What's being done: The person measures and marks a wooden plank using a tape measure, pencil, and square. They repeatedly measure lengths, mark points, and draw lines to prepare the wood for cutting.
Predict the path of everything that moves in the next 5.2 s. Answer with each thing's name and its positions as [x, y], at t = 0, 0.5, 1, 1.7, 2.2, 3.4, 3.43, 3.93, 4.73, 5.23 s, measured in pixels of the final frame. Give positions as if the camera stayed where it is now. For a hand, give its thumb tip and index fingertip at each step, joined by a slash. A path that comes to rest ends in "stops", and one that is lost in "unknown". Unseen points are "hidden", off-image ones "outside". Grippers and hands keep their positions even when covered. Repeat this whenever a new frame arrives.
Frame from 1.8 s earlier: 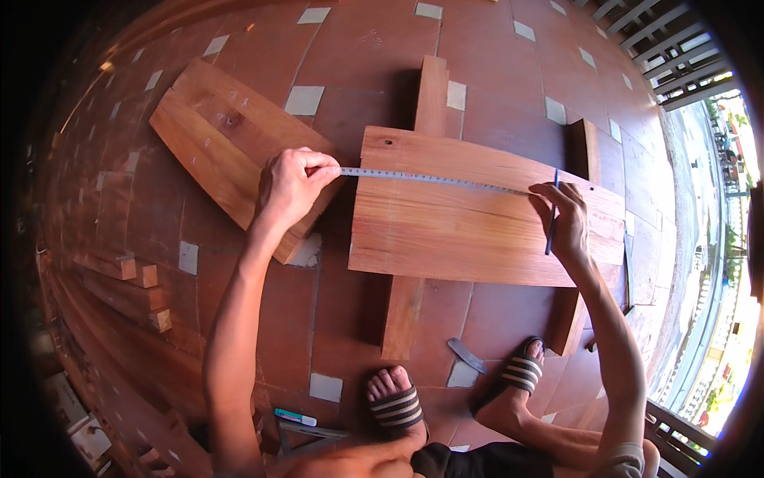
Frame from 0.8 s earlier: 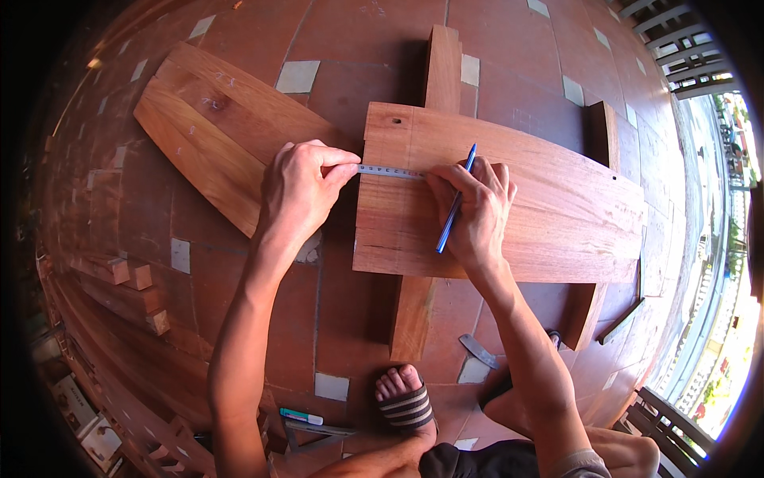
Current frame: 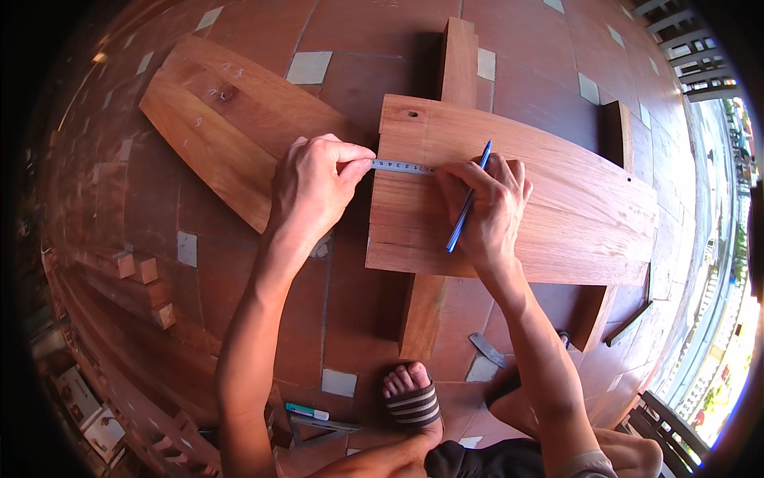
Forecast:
red tape measure: [388, 165] [390, 166] [390, 166] [394, 178] [289, 289] [312, 316] stops
blue pen: [469, 196] [469, 197] [469, 197] [462, 211] [686, 275] [721, 211] [720, 218] [591, 332] [554, 330] [558, 322]
dark L-shaped bevel square: [647, 301] [647, 301] [647, 301] [647, 301] [647, 301] [720, 133] [715, 126] [552, 157] [526, 175] [535, 180]
left hand: [364, 161]/[364, 152] [368, 160]/[365, 152] [365, 160]/[363, 154] [358, 169]/[360, 165] [302, 288]/[291, 281] [729, 209]/[701, 173] [721, 192]/[691, 157] [513, 115]/[493, 90] [486, 112]/[475, 100] [512, 122]/[492, 107]
right hand: [444, 175]/[446, 168] [444, 175]/[449, 167] [442, 175]/[447, 168] [451, 201]/[447, 191] [680, 262]/[687, 253] [725, 182]/[703, 161] [722, 191]/[699, 168] [580, 307]/[557, 309] [541, 302]/[532, 299] [547, 299]/[539, 293]

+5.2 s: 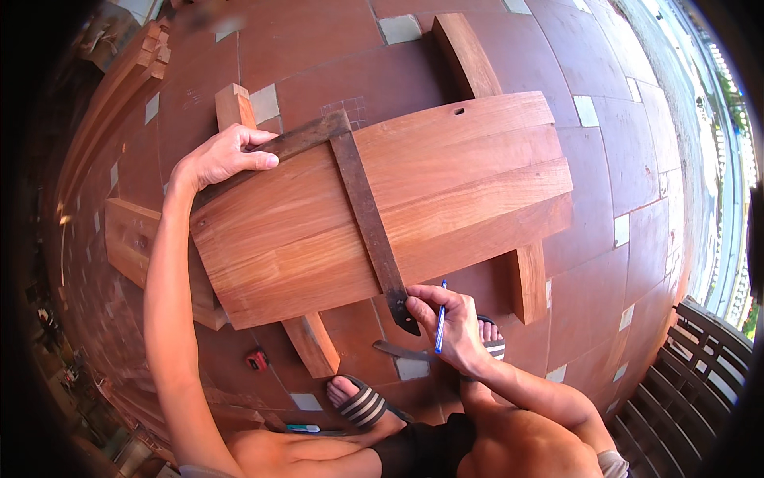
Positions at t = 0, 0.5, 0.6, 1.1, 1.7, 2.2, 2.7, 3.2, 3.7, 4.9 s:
blue pen: [441, 318] [443, 319] [460, 324] [465, 221] [407, 192] [447, 258] [433, 274] [463, 275] [463, 272] [450, 276]
dark L-shaped bevel square: [356, 182] [353, 182] [353, 182] [356, 184] [357, 183] [359, 183] [359, 184] [345, 189] stops
left hand: [277, 163]/[281, 146] [276, 163]/[279, 149] [277, 163]/[279, 149] [276, 163]/[278, 151] [279, 164]/[280, 148] [279, 162]/[279, 151] [278, 161]/[278, 151] [268, 170]/[270, 161] [266, 169]/[254, 173] [266, 171]/[270, 158]
right hand: [409, 301]/[407, 293] [414, 300]/[411, 294] [428, 297]/[425, 289] [433, 192]/[421, 187] [381, 179]/[384, 177] [418, 241]/[423, 237] [409, 264]/[415, 262] [431, 267]/[434, 262] [435, 266]/[435, 262] [421, 268]/[422, 265]

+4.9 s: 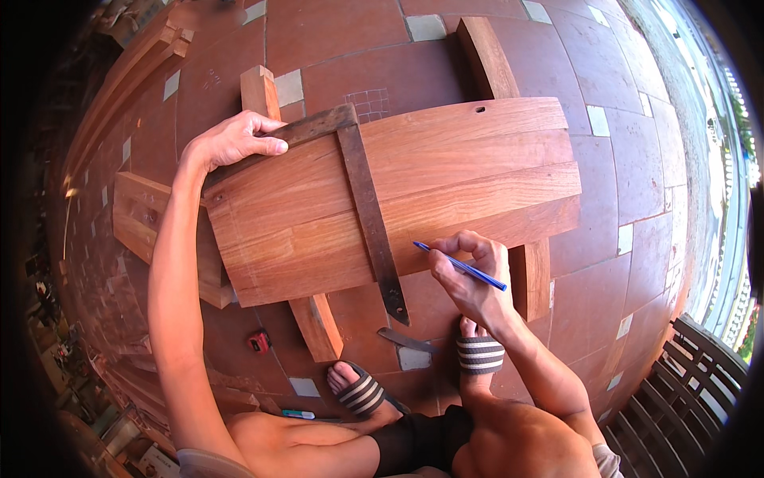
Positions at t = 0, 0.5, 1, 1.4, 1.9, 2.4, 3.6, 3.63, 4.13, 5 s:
blue pen: [461, 265] [442, 272] [430, 271] [407, 184] [409, 177] [449, 197] hidden hidden [498, 129] [595, 222]
dark L-shaped bevel square: [361, 177] [360, 177] [360, 177] [361, 177] [362, 178] [359, 176] [380, 33] [370, 37] [371, 46] [605, 150]
metal triangle square: hidden hidden hidden hidden hidden hidden [319, 438] [323, 434] [300, 438] [251, 442]
left hand: [288, 151]/[291, 140] [287, 152]/[293, 139] [287, 153]/[295, 138] [290, 150]/[289, 146] [286, 154]/[296, 139] [283, 148]/[285, 145] [321, 452]/[322, 451] [330, 445]/[329, 445] [274, 375]/[270, 378] [223, 429]/[207, 419]
right hand: [434, 255]/[435, 253] [416, 260]/[421, 255] [405, 252]/[409, 248] [384, 171]/[388, 168] [384, 170]/[387, 172] [407, 173]/[411, 170] [456, 88]/[471, 89] [444, 90]/[461, 94] [454, 136]/[466, 123] [587, 207]/[595, 212]

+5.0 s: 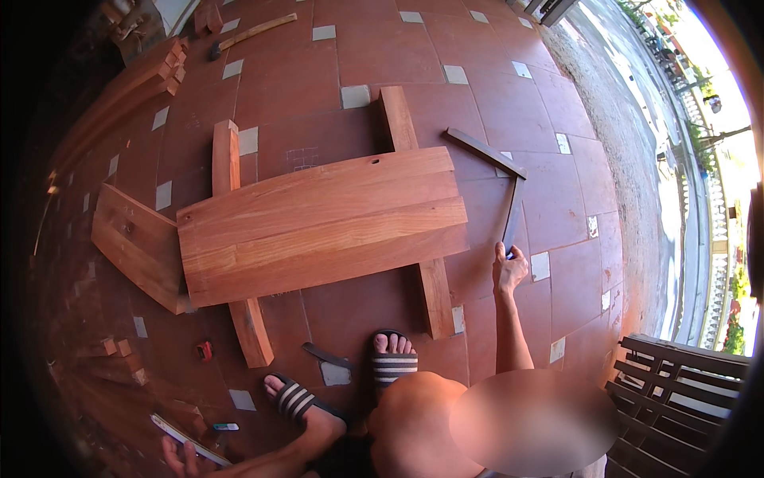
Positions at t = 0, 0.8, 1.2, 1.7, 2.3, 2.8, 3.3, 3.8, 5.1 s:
blue pen: [510, 255] [406, 320] [495, 256] [530, 222] [494, 183] [355, 253] [369, 264] [408, 241] [393, 232]
metal triangle square: [191, 441] [350, 354] [463, 242] [496, 203] [455, 155] [291, 225] [303, 229] [304, 232] [284, 239]
curved wooden plank: [334, 265] [334, 265] [333, 258] [314, 244] [319, 220] [341, 204] stops
left hand: [166, 422]/[153, 414] [299, 362]/[305, 344] [206, 288]/[205, 285] [195, 292]/[189, 274] [211, 257]/[176, 209] [279, 205]/[284, 181] [293, 202]/[293, 184] [292, 203]/[295, 183] [276, 210]/[277, 191]
right hand: [499, 241]/[511, 246] [381, 318]/[381, 304] [479, 231]/[482, 243] [507, 193]/[502, 213] [470, 157]/[475, 168] [327, 248]/[335, 231] [343, 255]/[347, 240] [391, 209]/[387, 199] [368, 222]/[373, 222]

